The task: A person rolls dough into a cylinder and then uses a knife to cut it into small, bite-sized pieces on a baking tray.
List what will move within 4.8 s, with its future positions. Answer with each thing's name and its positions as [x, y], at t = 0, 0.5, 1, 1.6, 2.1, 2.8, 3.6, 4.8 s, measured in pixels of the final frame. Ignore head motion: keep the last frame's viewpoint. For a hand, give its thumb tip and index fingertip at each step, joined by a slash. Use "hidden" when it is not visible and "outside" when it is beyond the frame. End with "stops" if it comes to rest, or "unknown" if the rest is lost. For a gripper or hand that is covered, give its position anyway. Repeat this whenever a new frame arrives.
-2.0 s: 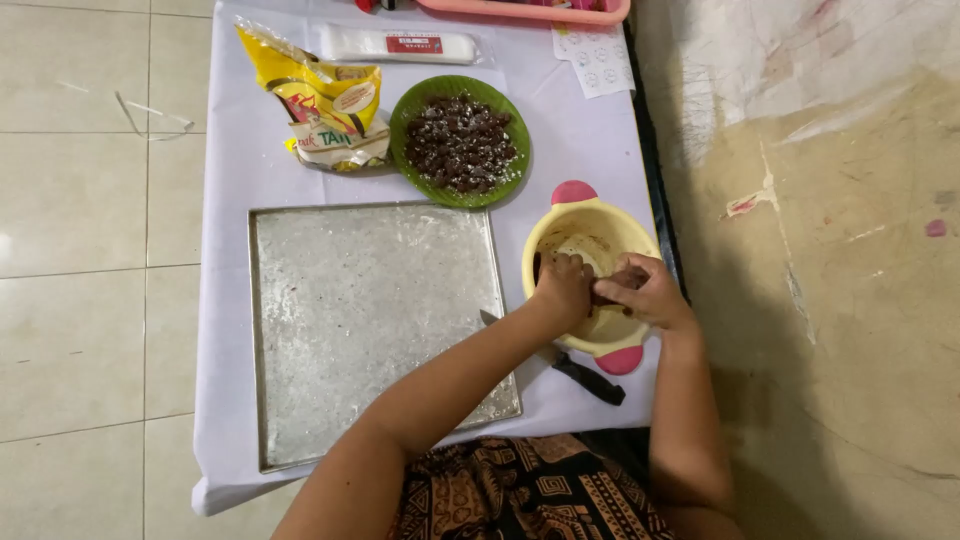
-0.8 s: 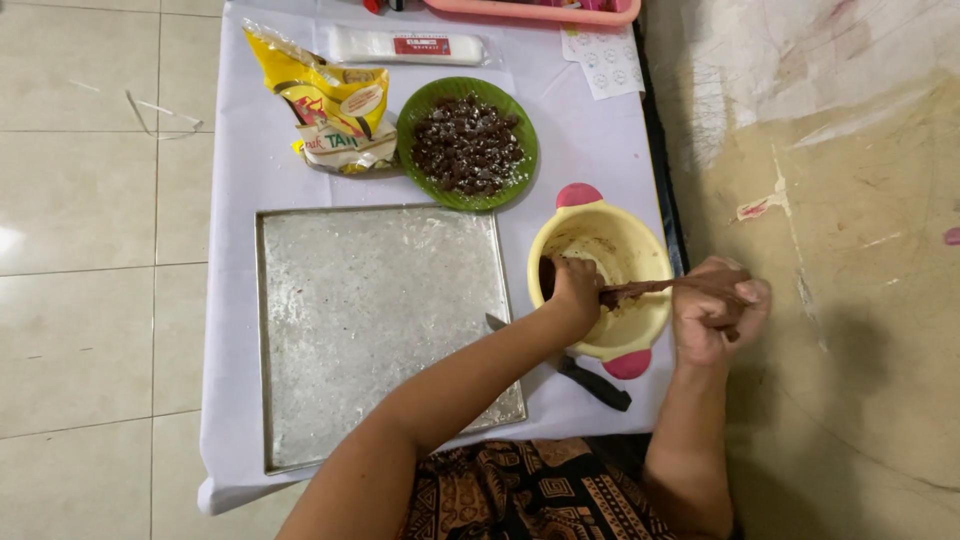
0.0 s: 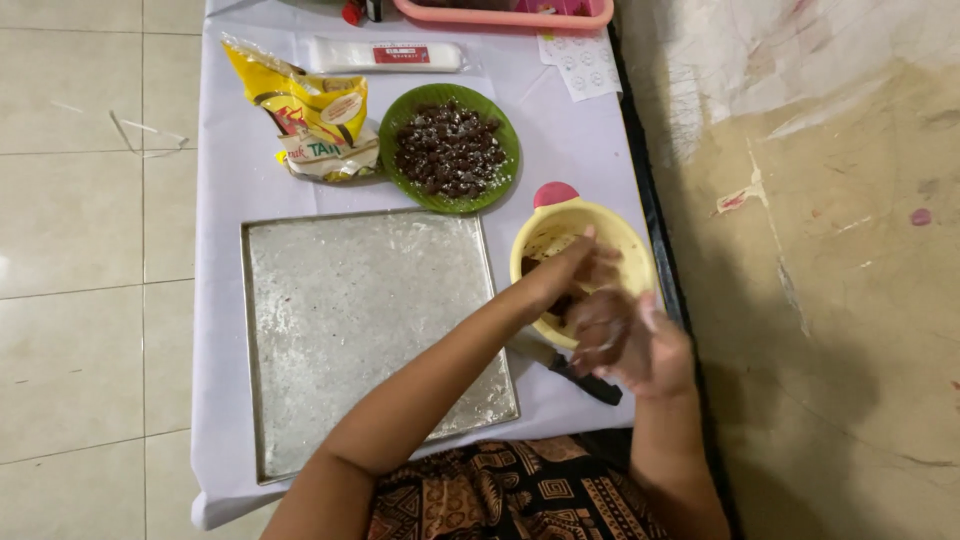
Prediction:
brown dough rope: [598, 327] [565, 308] [518, 310] [446, 344] [494, 345] [443, 352] [475, 338] [495, 322]
left hand: [592, 224]/[618, 253] [572, 274]/[585, 278] [497, 261]/[527, 281] [346, 240]/[388, 312] [487, 295]/[516, 307] [344, 278]/[393, 350] [517, 325]/[544, 307] [497, 308]/[522, 334]
right hand: [652, 291]/[601, 299] [571, 306]/[566, 279] [519, 331]/[516, 298] [484, 360]/[478, 369] [461, 372]/[476, 329] [483, 351]/[483, 396] [546, 340]/[508, 270] [521, 313]/[486, 341]

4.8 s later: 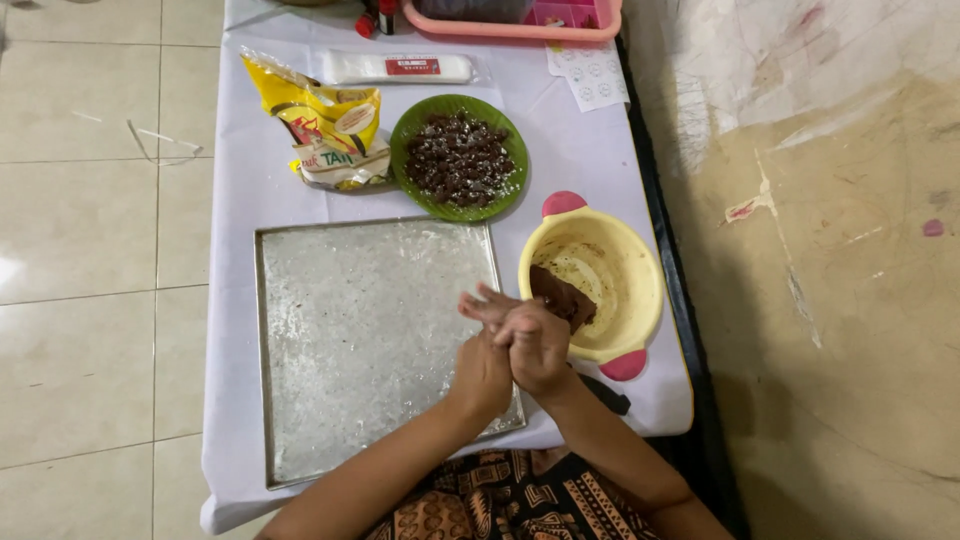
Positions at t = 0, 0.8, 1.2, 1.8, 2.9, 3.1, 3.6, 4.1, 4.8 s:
brown dough rope: [506, 330] [518, 357] [521, 335] [556, 361] [525, 346] [537, 361] [568, 362] [549, 350] [473, 381]
left hand: [507, 316]/[532, 342] [508, 367]/[515, 368] [522, 345]/[537, 336] [536, 377]/[528, 380] [529, 358]/[531, 394] [536, 371]/[542, 382] [520, 378]/[525, 391] [457, 348]/[437, 378] [436, 359]/[489, 347]
right hand: [533, 321]/[497, 348] [765, 289]/[720, 319] [531, 299]/[509, 288] [691, 279]/[651, 335] [554, 312]/[524, 326] [572, 304]/[551, 307] [745, 304]/[693, 354] [772, 300]/[736, 341] [509, 385]/[487, 364]

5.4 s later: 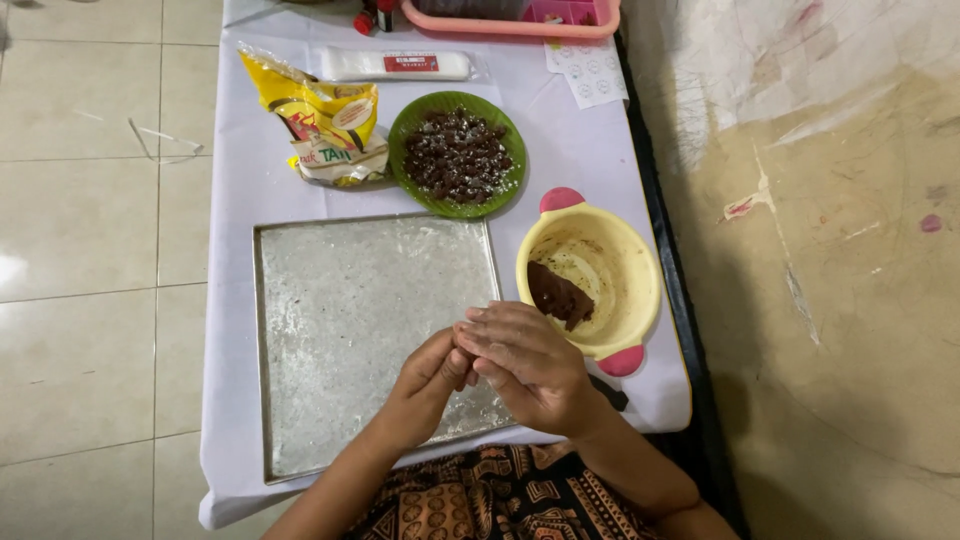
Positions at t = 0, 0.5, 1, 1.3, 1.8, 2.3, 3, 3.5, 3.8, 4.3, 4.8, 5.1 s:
brown dough rope: [462, 364] [466, 352] [465, 345] [455, 362] [480, 373] [467, 358] [470, 347] [459, 372] [478, 355] [477, 358] [474, 364] [486, 358]
left hand: [464, 355]/[481, 369] [464, 345]/[482, 341] [460, 344]/[480, 353] [453, 345]/[482, 353] [481, 362]/[491, 378] [470, 340]/[487, 335] [464, 323]/[473, 334] [464, 334]/[468, 325] [475, 335]/[488, 335] [470, 340]/[488, 356] [475, 350]/[493, 345] [464, 375]/[485, 375]
right hand: [479, 364]/[463, 340] [478, 373]/[476, 368] [483, 350]/[467, 331] [505, 361]/[486, 337] [488, 369]/[486, 344] [483, 342]/[475, 337] [482, 338]/[478, 343] [473, 355]/[474, 346] [482, 353]/[476, 339] [468, 360]/[464, 334] [481, 360]/[477, 354] [550, 323]/[552, 315]

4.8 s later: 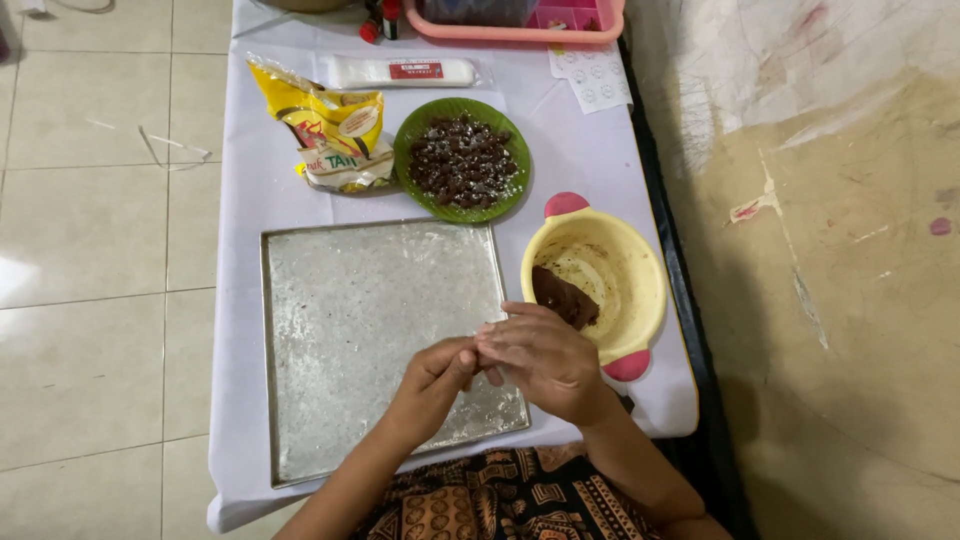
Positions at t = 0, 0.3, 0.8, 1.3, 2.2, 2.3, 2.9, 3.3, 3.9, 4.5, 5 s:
brown dough rope: [480, 368] [492, 361] [399, 348] [371, 355] [369, 352] [369, 354] [371, 352] stops
yellow bowl with pink handles: [594, 285] [594, 285] [594, 285] [594, 285] [592, 284] [593, 277] [611, 263] stops
black-handled knife: [624, 402] [624, 402] [624, 402] [624, 402] [624, 402] [624, 402] [624, 402] [546, 356] [480, 319] [480, 321] [501, 312]
brown dough lump: [564, 299] [564, 299] [564, 299] [564, 299] [551, 296] [553, 289] [579, 273] stops
small brown dough piece: hidden hidden hidden hidden hidden hidden hidden hidden hidden [431, 280] [456, 264]
left hand: [481, 353]/[499, 349] [470, 378]/[491, 379] [384, 364]/[384, 370] [414, 347]/[402, 324] [427, 303]/[426, 288] [428, 313]/[423, 290] [434, 303]/[424, 297] [426, 297]/[415, 279] [419, 294]/[423, 290] [422, 294]/[422, 288] [415, 307]/[409, 283]
right hand: [487, 364]/[484, 358] [557, 327]/[558, 319] [512, 304]/[502, 275] [509, 372]/[515, 367] [565, 311]/[558, 311] [560, 306]/[557, 299] [557, 377]/[556, 360] [563, 387]/[559, 358] [502, 351]/[485, 320] [502, 358]/[479, 326] [517, 347]/[503, 311]

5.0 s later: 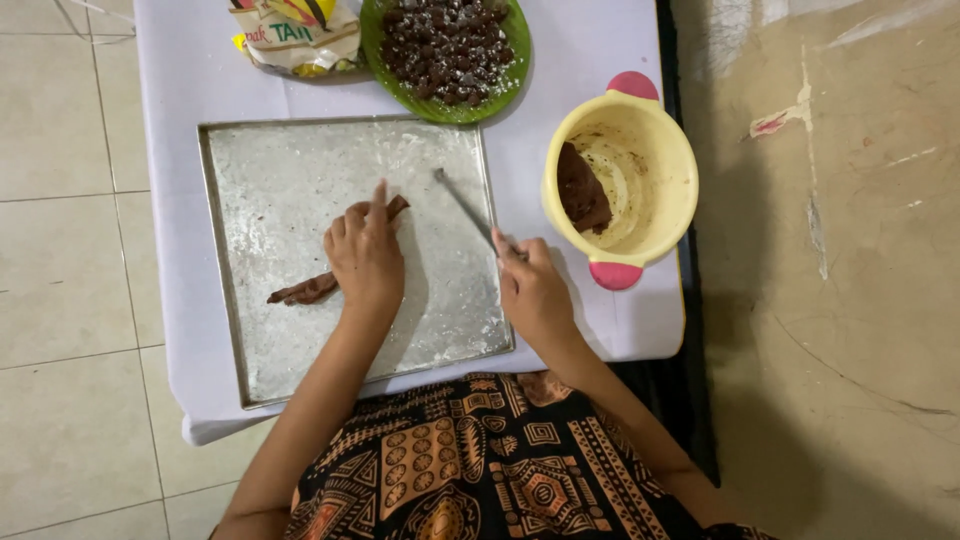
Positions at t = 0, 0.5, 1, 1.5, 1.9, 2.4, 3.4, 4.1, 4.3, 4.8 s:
black-handled knife: [492, 240] [465, 243] [453, 242] [477, 262] [464, 240] [458, 242] [492, 261] [507, 268] [504, 264] [476, 239]
small brown dough piece: hidden hidden [399, 185] [408, 196] [429, 158] stops
small brown dough piece: hidden hidden hidden hidden hidden [392, 193] [415, 203] [397, 160] stops
left hand: [391, 223]/[384, 196] [395, 201]/[389, 189] [397, 202]/[390, 189] [396, 206]/[385, 188] [385, 206]/[381, 197] [382, 206]/[382, 199] [387, 209]/[379, 195] [390, 175]/[386, 145] [385, 195]/[377, 171] [400, 199]/[372, 190]
right hand: [506, 271]/[491, 232] [481, 271]/[464, 237] [468, 278]/[448, 244] [495, 292]/[477, 260] [482, 269]/[464, 235] [480, 271]/[453, 244] [512, 288]/[492, 260] [525, 295]/[512, 261] [518, 290]/[506, 254] [490, 266]/[477, 231]

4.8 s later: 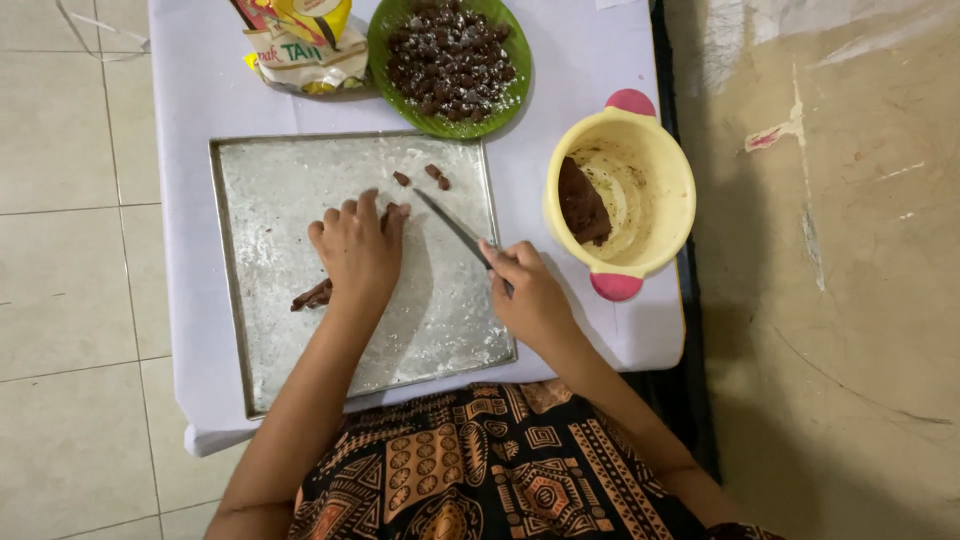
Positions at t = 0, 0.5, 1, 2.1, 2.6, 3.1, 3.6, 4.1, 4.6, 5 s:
brown dough rope: [343, 272] [334, 280] [334, 280] [353, 256] [365, 251] stops
black-handled knife: [480, 251] [508, 253] [506, 255] [483, 262] [463, 260] [454, 254] [463, 268] [487, 253] [476, 262] [468, 258]
small brown dough piece: [401, 179] [402, 164] hidden [411, 147] stops
small brown dough piece: hidden hidden hidden hidden hidden hidden [420, 193] [449, 180] stops
left hand: [405, 212]/[377, 203] [399, 176]/[394, 166] [431, 181]/[431, 169] [400, 221]/[388, 209] [408, 199]/[407, 196] [409, 198]/[408, 196] [408, 199]/[407, 197] [403, 214]/[409, 198] [403, 217]/[410, 208] [407, 220]/[409, 207]
right hand: [493, 277]/[480, 242] [521, 280]/[513, 243] [519, 285]/[513, 247] [497, 290]/[490, 255] [472, 290]/[461, 254] [463, 295]/[454, 259] [476, 311]/[462, 275] [501, 290]/[487, 252] [490, 293]/[472, 265] [483, 293]/[466, 259]

